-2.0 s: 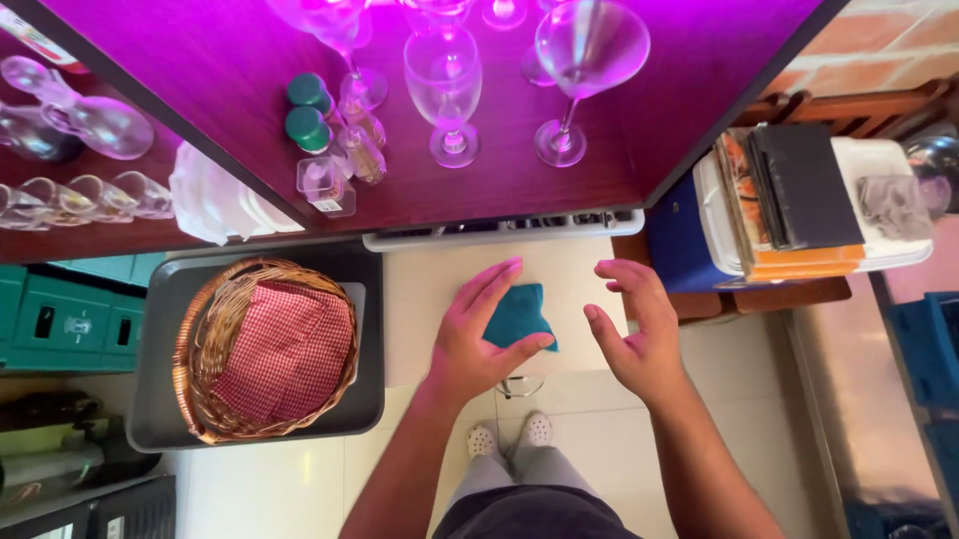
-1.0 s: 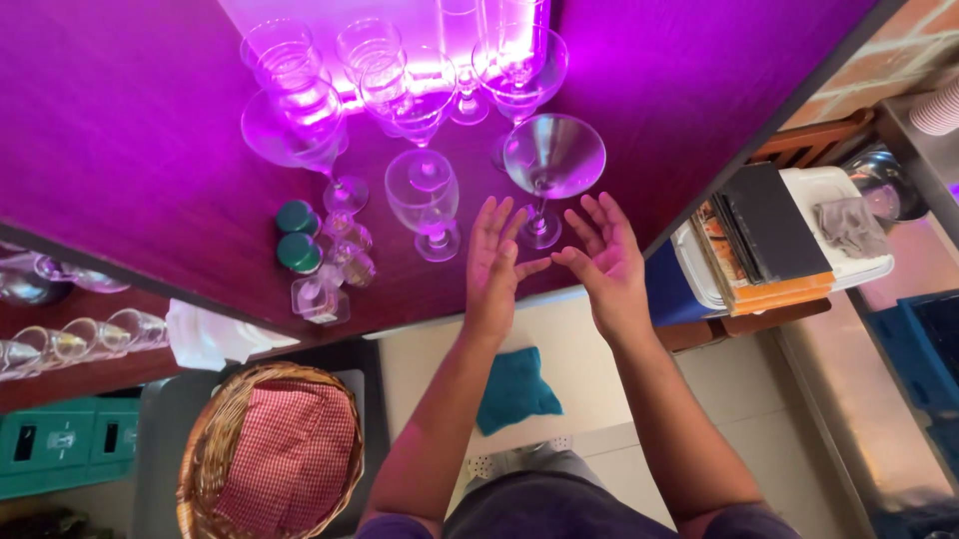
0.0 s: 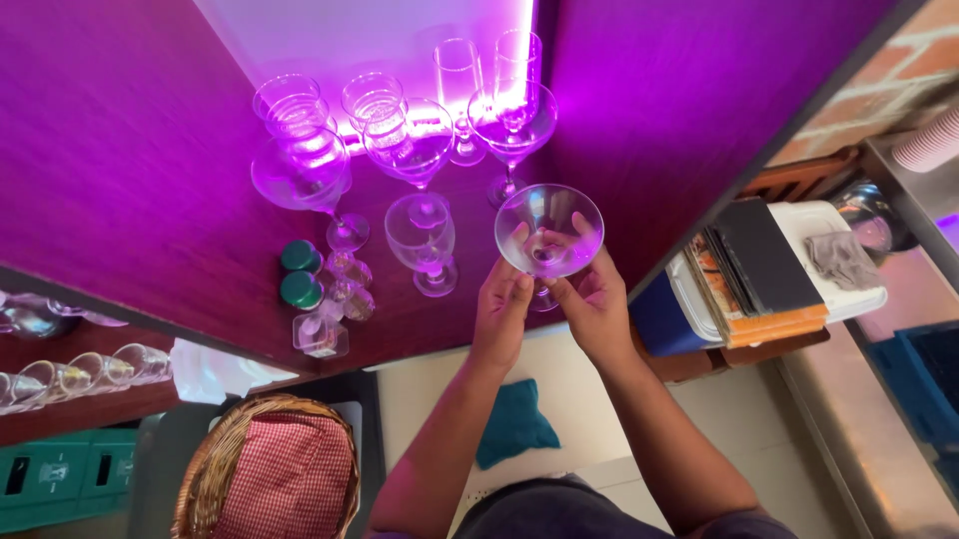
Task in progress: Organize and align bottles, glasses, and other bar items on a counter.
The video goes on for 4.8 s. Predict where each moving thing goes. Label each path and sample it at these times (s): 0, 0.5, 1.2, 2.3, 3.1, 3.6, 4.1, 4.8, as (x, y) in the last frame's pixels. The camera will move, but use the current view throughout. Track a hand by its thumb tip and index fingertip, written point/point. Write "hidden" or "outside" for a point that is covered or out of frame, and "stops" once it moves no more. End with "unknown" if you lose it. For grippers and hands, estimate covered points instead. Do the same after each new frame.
clear martini glass: (548, 240) (640, 346) outside hidden hidden hidden hidden hidden
left hand: (525, 274)/(524, 229) (608, 384)/(609, 319) outside unknown
right hand: (547, 276)/(576, 217) (629, 390)/(679, 325) outside unknown

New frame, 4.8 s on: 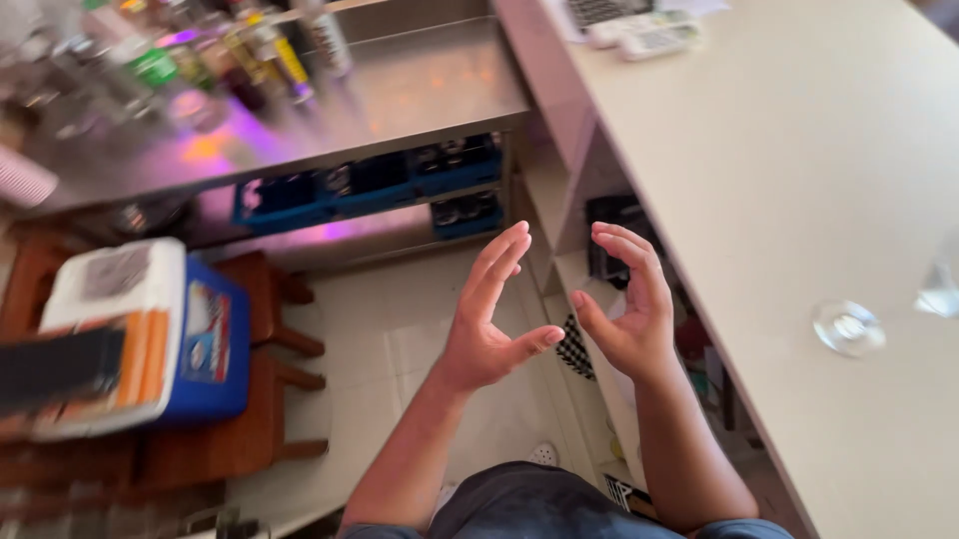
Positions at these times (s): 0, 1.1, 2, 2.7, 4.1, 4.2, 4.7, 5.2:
clear stemmed wine goblet: hidden outside outside outside outside outside (396, 381) (841, 454)
left hand: (561, 338)/(526, 234) outside outside outside outside outside (386, 429)/(363, 324) (775, 479)/(799, 370)
right hand: (577, 293)/(603, 235) outside outside outside outside outside (406, 433)/(454, 331) (764, 477)/(922, 464)

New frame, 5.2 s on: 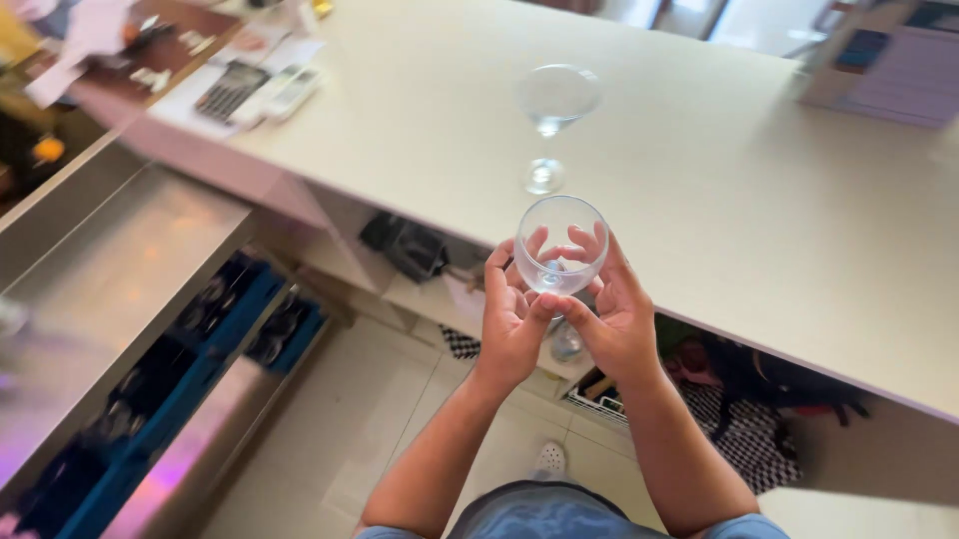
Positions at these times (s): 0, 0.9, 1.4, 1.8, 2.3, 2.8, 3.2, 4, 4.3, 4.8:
clear stemmed wine goblet: (560, 252) (654, 156) (653, 160) (648, 152) (648, 152) hidden hidden hidden hidden hidden
left hand: (550, 296)/(517, 229) (635, 177)/(626, 149) (628, 181)/(620, 152) (596, 202)/(599, 158) (511, 244)/(475, 195) (406, 407)/(335, 407) outside outside outside outside
right hand: (555, 301)/(597, 220) (638, 188)/(695, 149) (635, 190)/(699, 157) (643, 204)/(667, 171) (505, 222)/(496, 192) (375, 371)/(352, 365) outside outside outside outside

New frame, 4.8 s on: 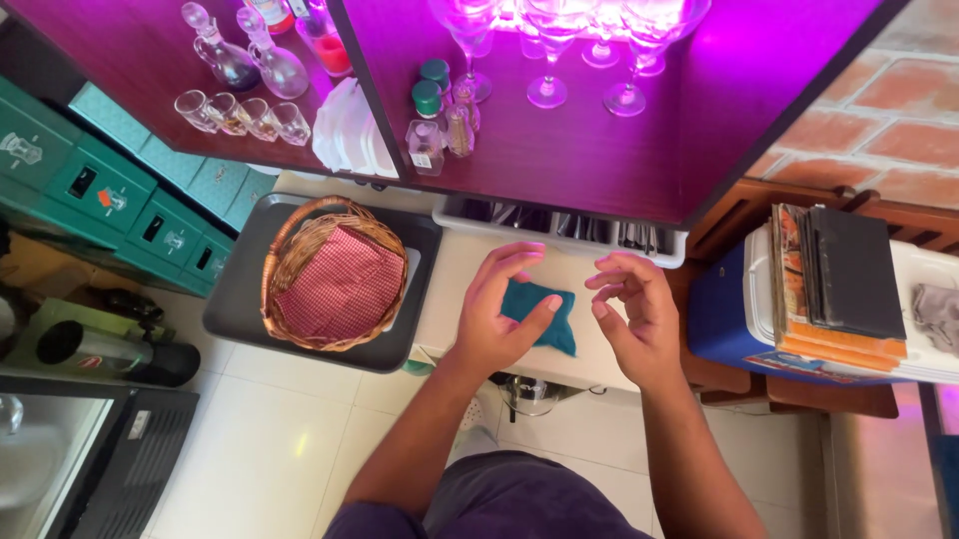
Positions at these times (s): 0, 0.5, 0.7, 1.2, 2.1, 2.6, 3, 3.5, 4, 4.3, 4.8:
pair of small glass shakers with metal tops: (462, 120) (462, 120) (462, 120) (468, 112) (484, 120) (504, 129) (510, 138) (497, 156) (475, 220) (422, 303) outside
left hand: (555, 300)/(537, 253) (491, 192)/(465, 147) (492, 177)/(455, 127) (501, 169)/(454, 125) (503, 157)/(464, 113) (521, 153)/(480, 106) (525, 152)/(501, 119) (522, 165)/(503, 128) (502, 218)/(450, 180) (460, 296)/(374, 275) outside
right hand: (594, 305)/(612, 261) (496, 184)/(505, 142) (486, 162)/(496, 120) (487, 144)/(492, 91) (481, 122)/(487, 100) (493, 138)/(505, 110) (500, 147)/(508, 122) (524, 140)/(499, 117) (492, 195)/(459, 179) (437, 273)/(394, 266) outside

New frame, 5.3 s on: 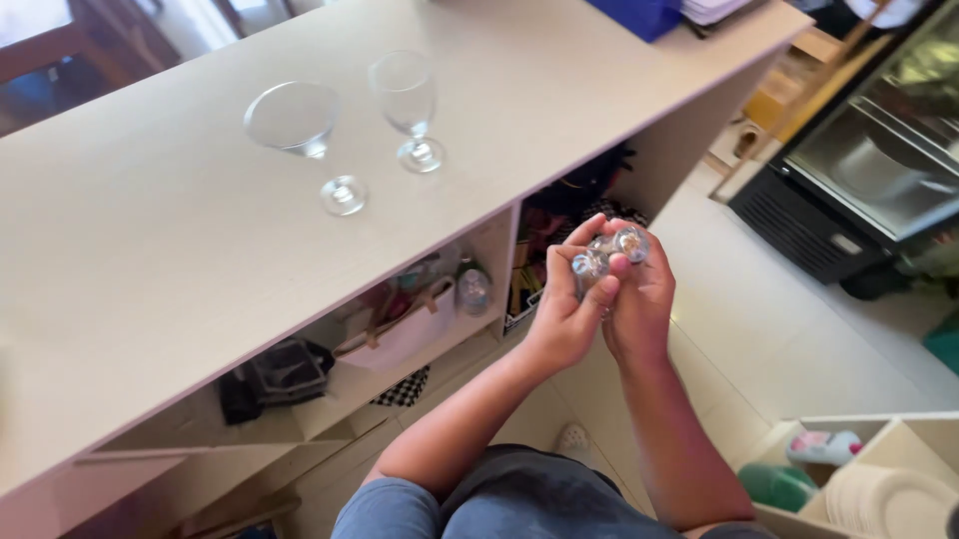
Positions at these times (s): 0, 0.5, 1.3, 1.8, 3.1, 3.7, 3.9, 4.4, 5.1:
pair of small glass shakers with metal tops: (607, 258) (515, 156) (487, 110) (502, 110) stops
left hand: (613, 281)/(596, 254) (519, 159)/(499, 140) (486, 113)/(462, 92) (516, 119)/(472, 85) outside outside outside outside outside
right hand: (626, 255)/(618, 229) (518, 153)/(523, 129) (498, 109)/(493, 79) (518, 111)/(523, 61) outside outside outside outside outside

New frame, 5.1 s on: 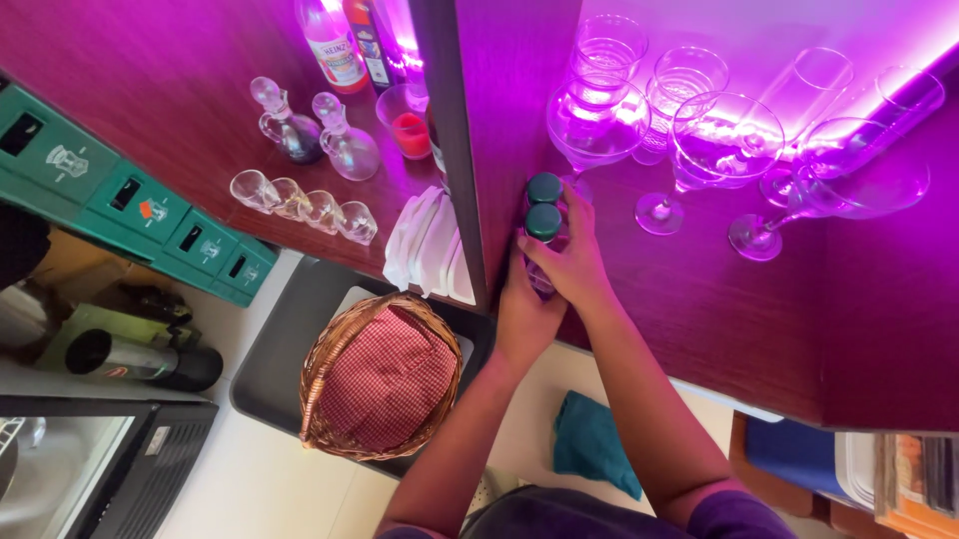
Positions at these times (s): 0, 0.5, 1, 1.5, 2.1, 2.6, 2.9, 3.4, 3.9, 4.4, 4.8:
small clear square container: (539, 277) (546, 278) (554, 283) (564, 303) (510, 388) outside outside outside outside outside outside
pair of green-capped spice bottles: (544, 210) (547, 222) (550, 233) (584, 265) (578, 353) outside outside outside hidden hidden hidden
left hand: (569, 282)/(522, 228) (574, 282)/(547, 247) (578, 288)/(542, 244) (591, 311)/(558, 268) (540, 407)/(502, 368) outside outside unknown
right hand: (524, 241)/(567, 182) (531, 243)/(553, 196) (536, 244)/(548, 216) (560, 272)/(575, 239) (550, 361)/(559, 320) outside outside outside unknown

